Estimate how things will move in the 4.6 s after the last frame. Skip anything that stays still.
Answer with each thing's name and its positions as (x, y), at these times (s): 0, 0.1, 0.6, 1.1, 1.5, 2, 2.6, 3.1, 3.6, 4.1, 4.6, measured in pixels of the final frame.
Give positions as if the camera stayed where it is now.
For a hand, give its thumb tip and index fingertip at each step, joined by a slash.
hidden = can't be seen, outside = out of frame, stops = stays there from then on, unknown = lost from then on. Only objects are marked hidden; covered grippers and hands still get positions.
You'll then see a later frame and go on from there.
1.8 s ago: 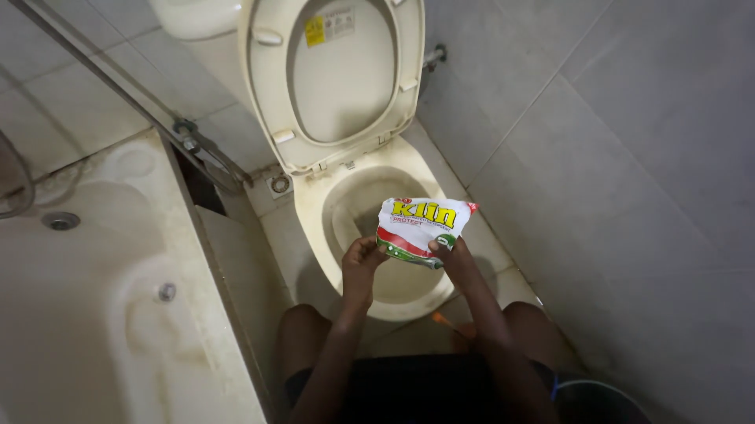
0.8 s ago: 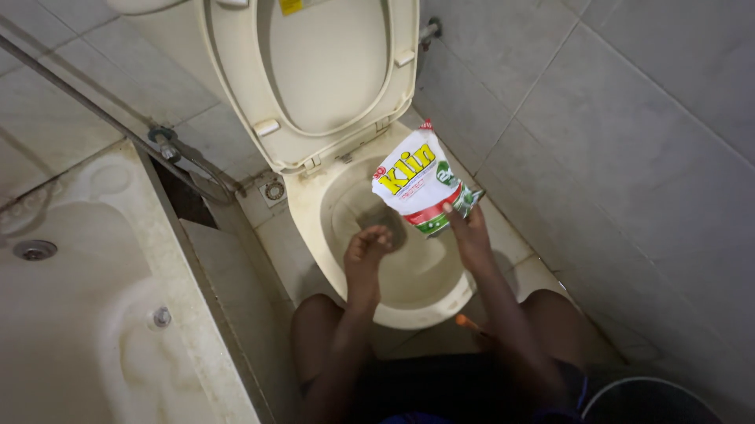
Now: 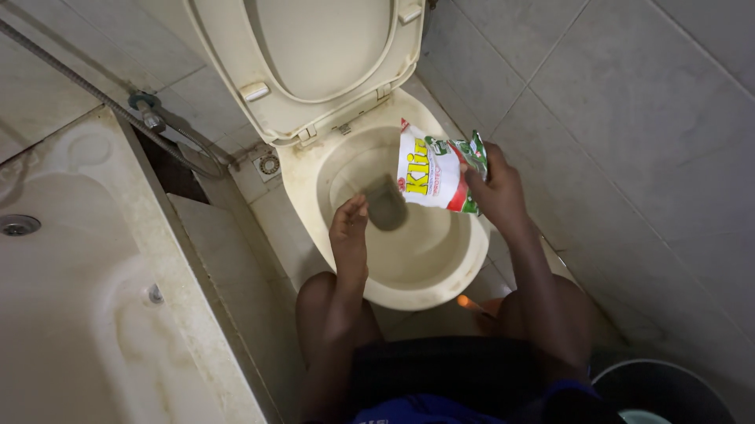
white Klin detergent packet: (439, 171) (440, 167) (444, 169) (447, 173) (452, 161) (424, 162) (401, 184) (409, 192) (419, 180) (457, 138) (524, 129)
left hand: (362, 212)/(360, 198) (362, 213)/(359, 197) (366, 210)/(361, 198) (367, 211)/(363, 198) (368, 212)/(362, 199) (394, 219)/(389, 207) (388, 220)/(390, 220) (387, 222)/(391, 224) (390, 218)/(393, 214) (411, 188)/(416, 183) (460, 190)/(456, 179)
right hand: (466, 168)/(476, 144) (467, 166)/(479, 141) (470, 166)/(479, 140) (478, 167)/(483, 143) (485, 158)/(499, 136) (447, 180)/(440, 167) (436, 194)/(436, 176) (440, 201)/(435, 190) (460, 187)/(453, 178) (514, 148)/(506, 135) (601, 149)/(584, 132)

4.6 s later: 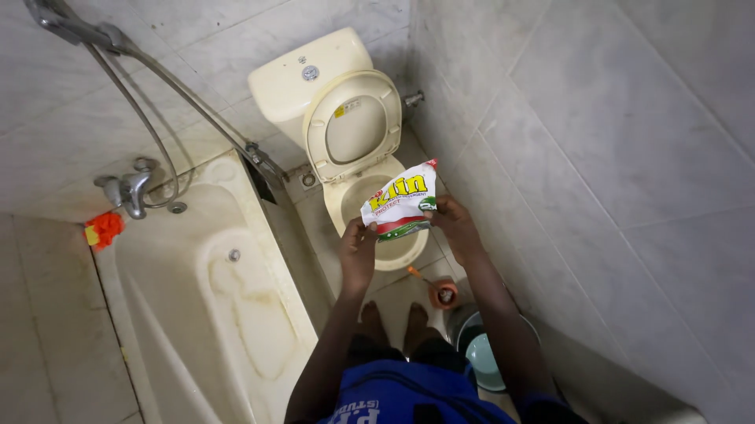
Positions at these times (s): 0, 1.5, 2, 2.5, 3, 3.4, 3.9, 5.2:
white Klin detergent packet: (401, 204) (465, 239) (485, 251) (515, 277) (543, 307) (578, 333) (614, 364) (654, 347)
left hand: (375, 225)/(375, 220) (431, 242)/(429, 242) (456, 242)/(459, 238) (496, 268)/(495, 269) (535, 296)/(536, 294) (577, 317)/(575, 315) (621, 340)/(616, 337) (651, 322)/(658, 316)
right hand: (427, 214)/(427, 205) (488, 268)/(495, 261) (507, 281)/(515, 272) (545, 312)/(553, 304) (575, 348)/(584, 344) (615, 379)/(627, 379) (657, 410)/(669, 415) (706, 375)/(716, 373)

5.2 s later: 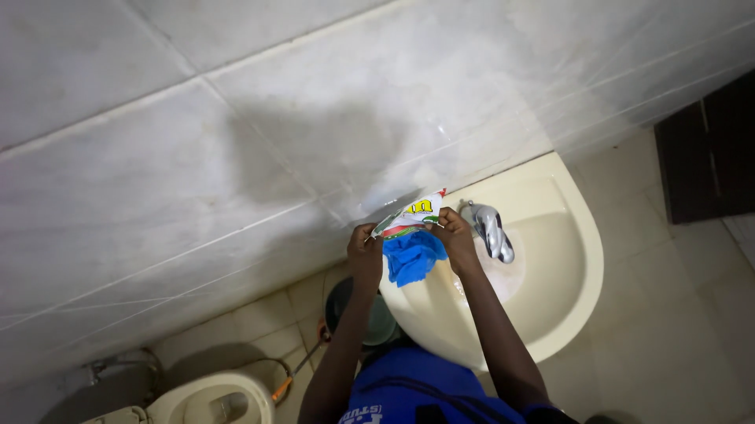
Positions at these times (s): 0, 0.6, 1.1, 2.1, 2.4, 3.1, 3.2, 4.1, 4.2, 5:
white Klin detergent packet: (412, 217) (404, 219) (408, 214) (431, 180) (431, 180) (431, 180) (431, 180) (431, 180) (431, 180) hidden
left hand: (380, 235)/(377, 227) (377, 234)/(372, 225) (377, 234)/(367, 224) (356, 255)/(349, 245) (316, 282)/(313, 272) (223, 377)/(218, 366) (220, 392)/(213, 381) outside outside outside
right hand: (427, 225)/(428, 216) (419, 223)/(417, 215) (424, 219)/(430, 195) (408, 245)/(407, 223) (371, 269)/(369, 246) (285, 340)/(276, 318) (278, 355)/(269, 332) outside outside outside

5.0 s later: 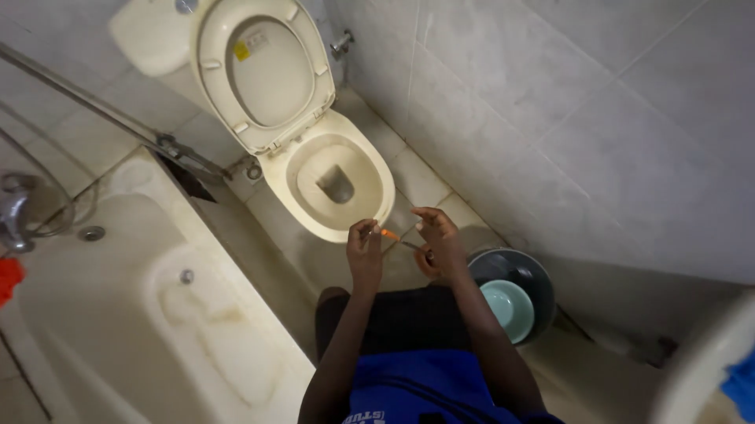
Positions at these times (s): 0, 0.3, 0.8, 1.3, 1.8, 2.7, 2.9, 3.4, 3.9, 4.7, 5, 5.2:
toilet brush with orange-tipped handle: (406, 243) (406, 243) (406, 243) (406, 243) (396, 232) (396, 225) (397, 224) (400, 222) (405, 216) (428, 214) (428, 200) (419, 196)
left hand: (376, 228)/(372, 222) (377, 235)/(374, 228) (377, 251)/(376, 245) (377, 253)/(372, 247) (389, 245)/(383, 236) (398, 241)/(395, 234) (399, 241)/(397, 233) (401, 240)/(398, 231) (406, 226)/(401, 213) (455, 220)/(445, 195) (485, 223)/(474, 195) (467, 221)/(453, 197)
right hand: (420, 226)/(417, 213) (407, 232)/(406, 220) (405, 249)/(404, 239) (398, 250)/(398, 238) (389, 244)/(392, 232) (396, 238)/(395, 235) (397, 239)/(396, 233) (400, 238)/(397, 228) (403, 224)/(402, 211) (454, 217)/(445, 192) (478, 219)/(467, 191) (462, 216)/(449, 193)

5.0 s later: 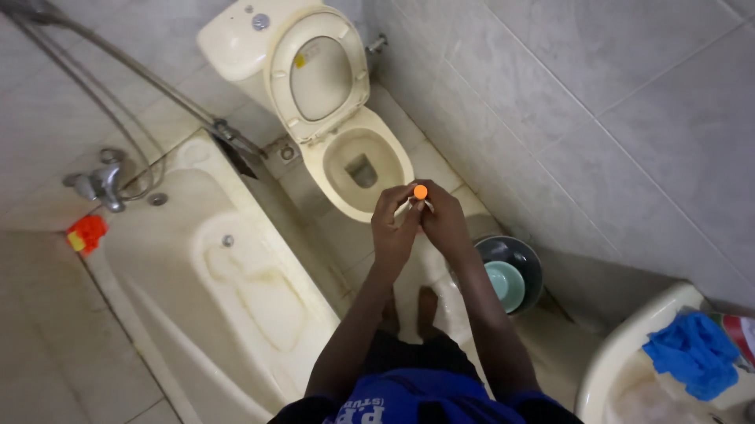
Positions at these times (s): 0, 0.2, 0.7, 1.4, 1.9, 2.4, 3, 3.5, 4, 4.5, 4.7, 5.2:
toilet brush with orange-tipped handle: (418, 198) (405, 198) (360, 175) (366, 149) (363, 153) (354, 150) (355, 154) (359, 161) (365, 162) (373, 164) (378, 166) (369, 162)
left hand: (419, 205)/(413, 187) (406, 202)/(398, 186) (354, 178)/(355, 167) (360, 154)/(361, 152) (356, 159)/(366, 162) (341, 153)/(369, 157) (335, 157)/(356, 163) (334, 157)/(353, 160) (331, 155)/(349, 157) (323, 155)/(341, 154) (323, 156)/(338, 153) (330, 156)/(333, 156)
right hand: (419, 204)/(412, 185) (408, 200)/(399, 184) (359, 179)/(355, 165) (366, 156)/(363, 147) (365, 161)/(366, 156) (367, 166)/(364, 158) (369, 174)/(364, 162) (370, 178)/(370, 170) (371, 181)/(372, 172) (377, 176)/(377, 168) (384, 172)/(384, 171) (376, 178)/(379, 175)

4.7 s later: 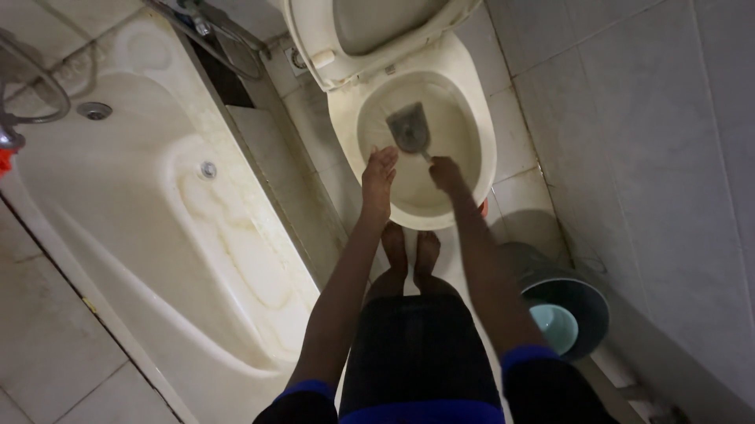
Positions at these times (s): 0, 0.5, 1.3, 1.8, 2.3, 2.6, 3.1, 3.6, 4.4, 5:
toilet brush with orange-tipped handle: (425, 154) (418, 152) (418, 164) (424, 152) (419, 160) (413, 154) (413, 170) (408, 163) (406, 156) (405, 157)
left hand: (373, 151)/(391, 146) (385, 156)/(381, 146) (379, 152)/(372, 142) (377, 150)/(377, 138) (369, 146)/(372, 134) (371, 142)/(375, 132) (357, 144)/(367, 133) (362, 136)/(370, 124) (373, 135)/(375, 124) (385, 137)/(391, 130)
right hand: (432, 165)/(431, 162) (423, 175)/(427, 172) (423, 182)/(424, 170) (440, 169)/(437, 163) (430, 178)/(428, 173) (425, 173)/(427, 173) (415, 189)/(414, 184) (411, 176)/(414, 176) (414, 190)/(411, 183) (407, 185)/(408, 181)

